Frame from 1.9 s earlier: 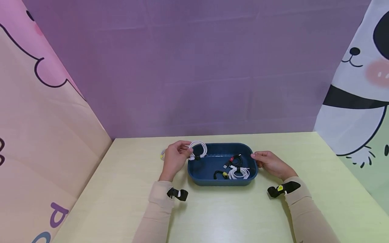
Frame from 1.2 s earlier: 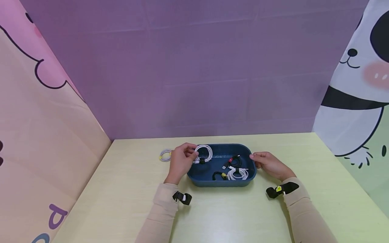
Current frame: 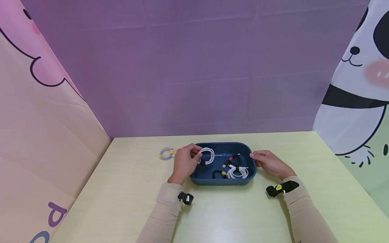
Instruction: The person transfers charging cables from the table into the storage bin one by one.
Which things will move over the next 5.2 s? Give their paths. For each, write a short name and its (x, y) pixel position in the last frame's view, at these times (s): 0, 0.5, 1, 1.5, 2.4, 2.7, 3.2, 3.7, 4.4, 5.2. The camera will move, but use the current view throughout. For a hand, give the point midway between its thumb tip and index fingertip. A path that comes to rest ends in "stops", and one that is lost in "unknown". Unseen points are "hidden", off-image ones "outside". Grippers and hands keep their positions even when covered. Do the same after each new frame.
coiled white cable with black tie: (206, 156) (207, 160) (206, 166) (204, 169) stops
left hand: (197, 151) (198, 154) (198, 157) (199, 160) (199, 162) (200, 163) (200, 163) (200, 160) (174, 148) (169, 155)

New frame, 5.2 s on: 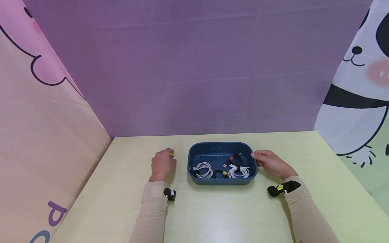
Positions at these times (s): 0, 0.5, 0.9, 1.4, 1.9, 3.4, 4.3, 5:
small white cable coil with yellow ties: (170, 153) (173, 157) (174, 157) (176, 153) (176, 151) (180, 144) (183, 142) (186, 141)
left hand: (170, 155) (171, 159) (172, 159) (174, 155) (175, 153) (177, 147) (179, 145) (180, 144)

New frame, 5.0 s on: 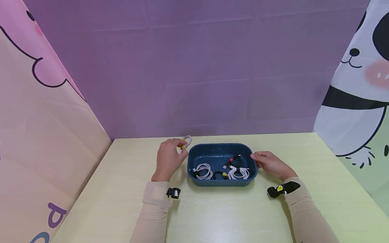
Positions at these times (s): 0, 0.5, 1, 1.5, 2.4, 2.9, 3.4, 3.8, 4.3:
small white cable coil with yellow ties: (185, 142) (190, 142) (194, 142) (200, 144) (205, 147) (208, 148) (209, 149) (209, 149) (212, 150)
left hand: (180, 145) (183, 146) (186, 146) (193, 147) (198, 150) (201, 152) (202, 153) (202, 153) (205, 154)

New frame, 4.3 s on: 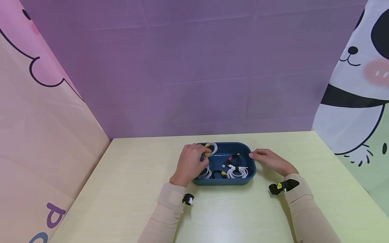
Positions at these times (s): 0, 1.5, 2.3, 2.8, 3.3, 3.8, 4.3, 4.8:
small white cable coil with yellow ties: (211, 149) (216, 156) (217, 157) (216, 159) stops
left hand: (203, 154) (209, 159) (211, 159) (210, 160) (211, 161) stops

